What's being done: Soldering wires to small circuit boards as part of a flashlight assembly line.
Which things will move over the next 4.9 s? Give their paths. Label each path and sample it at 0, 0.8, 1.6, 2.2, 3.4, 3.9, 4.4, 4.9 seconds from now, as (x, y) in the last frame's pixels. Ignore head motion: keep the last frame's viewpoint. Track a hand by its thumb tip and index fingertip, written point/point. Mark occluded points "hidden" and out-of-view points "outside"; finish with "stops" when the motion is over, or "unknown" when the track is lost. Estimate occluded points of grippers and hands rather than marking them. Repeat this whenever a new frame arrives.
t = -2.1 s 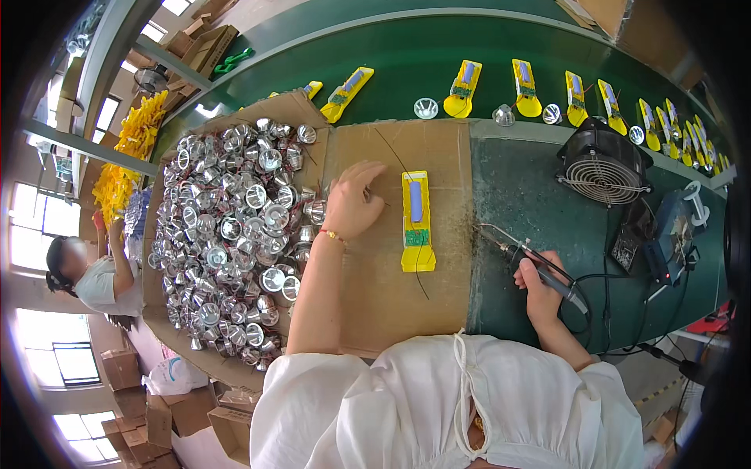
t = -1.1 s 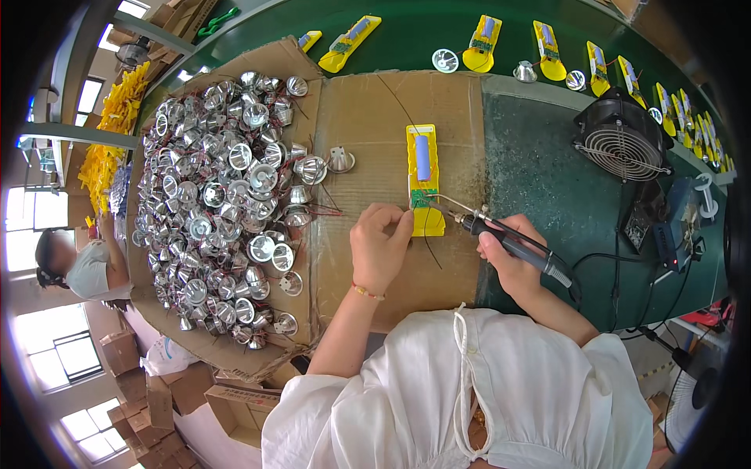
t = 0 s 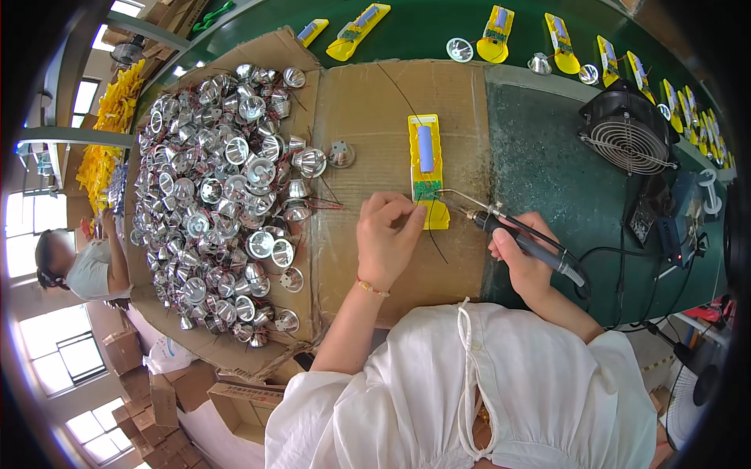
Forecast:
soldering iron: (526, 244) (538, 244) (559, 238) (563, 234) (528, 268) (527, 264) (521, 259) (529, 260)
yellow flashlight body with battery: (358, 32) (358, 32) (385, 13) (426, 197) stops
left hand: (418, 207)/(413, 207) (422, 212)/(417, 210) (381, 32)/(372, 11) (392, 202)/(375, 182) (412, 241)/(410, 245) (417, 233)/(412, 239) stops
right hand: (497, 230)/(503, 225) (510, 229)/(516, 223) (537, 220)/(542, 218) (543, 216)/(545, 213) (503, 260)/(510, 251) (496, 253)/(502, 245) (486, 248)/(494, 241) (498, 250)/(504, 243)

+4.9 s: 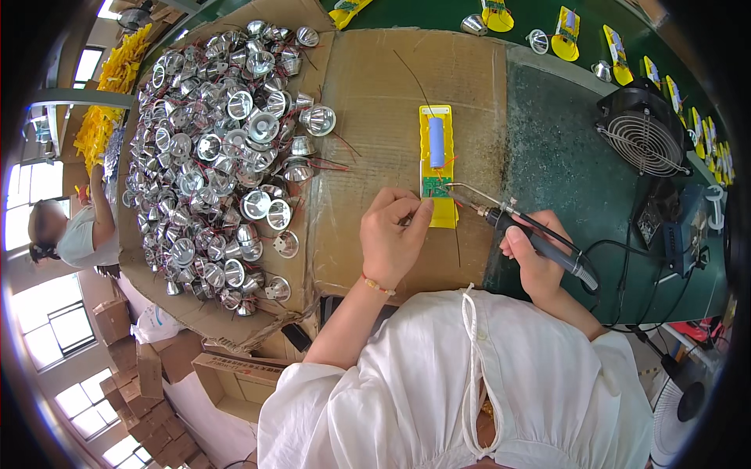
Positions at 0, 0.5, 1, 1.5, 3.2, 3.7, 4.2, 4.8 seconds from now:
soldering iron: (540, 243) (537, 245) (557, 240) (566, 225) (533, 244) (533, 234) (542, 239) (535, 243)
yellow flashlight body with battery: (438, 165) (438, 165) (438, 165) (464, 24) (518, 3) stops
silver reflector with wires: hidden hidden hidden (466, 72) (496, 25) stops
left hand: (427, 202)/(423, 207) (430, 205)/(424, 208) (428, 208)/(422, 211) (442, 43)/(426, 48) (420, 192)/(413, 192) (423, 190)/(417, 194) (423, 195)/(419, 191) (429, 199)/(425, 198)
right hand: (508, 229)/(515, 222) (507, 232)/(514, 226) (530, 221)/(533, 214) (544, 206)/(548, 202) (503, 236)/(514, 226) (502, 217)/(508, 214) (511, 222)/(516, 217) (505, 229)/(512, 223)

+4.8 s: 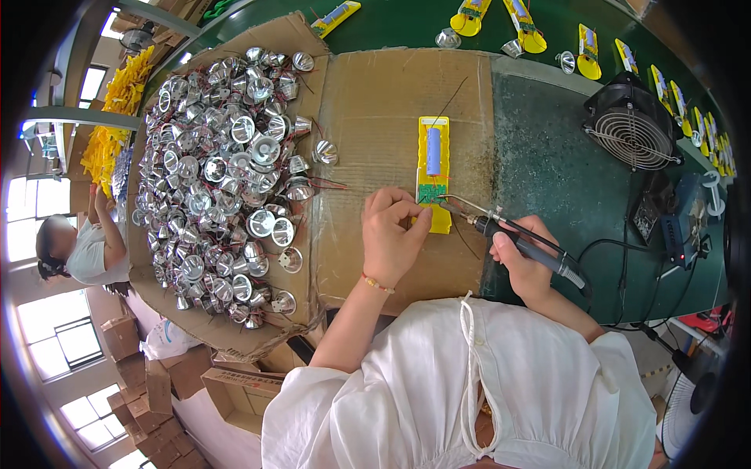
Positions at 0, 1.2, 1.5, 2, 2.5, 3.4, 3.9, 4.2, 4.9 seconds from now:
soldering iron: (528, 247) (528, 248) (542, 247) (554, 250) (556, 245) (552, 242) (559, 242) (561, 257) (519, 255)
yellow flashlight body with battery: (434, 175) (434, 175) (434, 175) (434, 175) (433, 173) (462, 21) stops
yellow flashlight body with battery: (334, 20) (334, 20) (334, 20) (334, 20) (334, 20) (382, 18) (428, 179) stops
silver reflector with wires: hidden (410, 256) (410, 256) (412, 257) (415, 254) (423, 36) stops
left hand: (424, 212)/(421, 211) (424, 212)/(418, 213) (424, 211)/(417, 215) (420, 212)/(416, 217) (412, 204)/(408, 207) (374, 58)/(359, 24) (340, 193)/(334, 175) (349, 197)/(346, 192) (415, 213)/(411, 211)
right hand: (497, 236)/(505, 230) (497, 236)/(504, 230) (509, 232)/(515, 225) (524, 232)/(528, 227) (533, 228)/(535, 223) (526, 225)/(533, 222) (533, 221)/(537, 215) (529, 236)/(534, 227) (485, 242)/(493, 233)

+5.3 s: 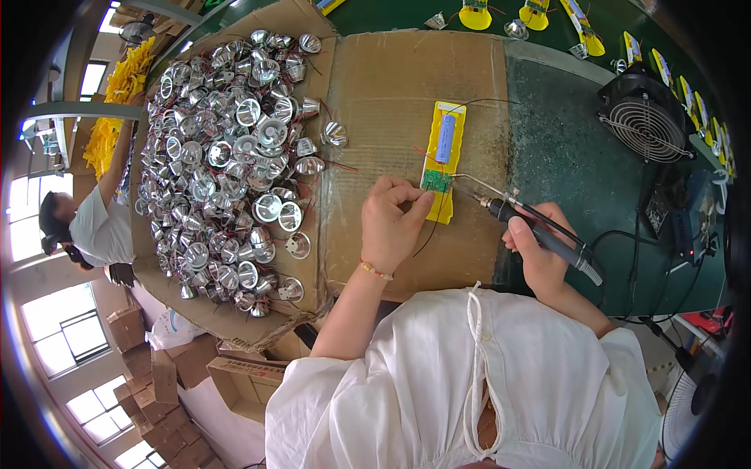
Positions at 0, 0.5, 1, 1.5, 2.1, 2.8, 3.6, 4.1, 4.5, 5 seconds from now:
soldering iron: (544, 237) (535, 232) (543, 232) (573, 229) (563, 229) (572, 222) (568, 250) (537, 244) (534, 239) (548, 240)
yellow flashlight body with battery: (442, 162) (442, 162) (442, 162) (442, 161) outside stops
yellow flashlight body with battery: (330, 6) (330, 6) (330, 6) (330, 6) (339, 4) (437, 162) (439, 171) stops
silver reflector with wires: hidden (400, 241) (408, 234) (417, 227) (414, 10) stops
left hand: (428, 196)/(424, 194) (428, 195)/(423, 199) (427, 196)/(420, 200) (412, 199)/(408, 197) outside (453, 160)/(424, 118) (408, 201)/(403, 205) (421, 206)/(416, 208) stops
right hand: (512, 221)/(518, 215) (501, 216)/(506, 209) (513, 215)/(517, 209) (548, 208)/(552, 204) (543, 214)/(548, 211) (550, 204)/(552, 199) (537, 230)/(540, 221) (506, 234)/(513, 225) (500, 228)/(508, 222) (516, 225)/(521, 219)

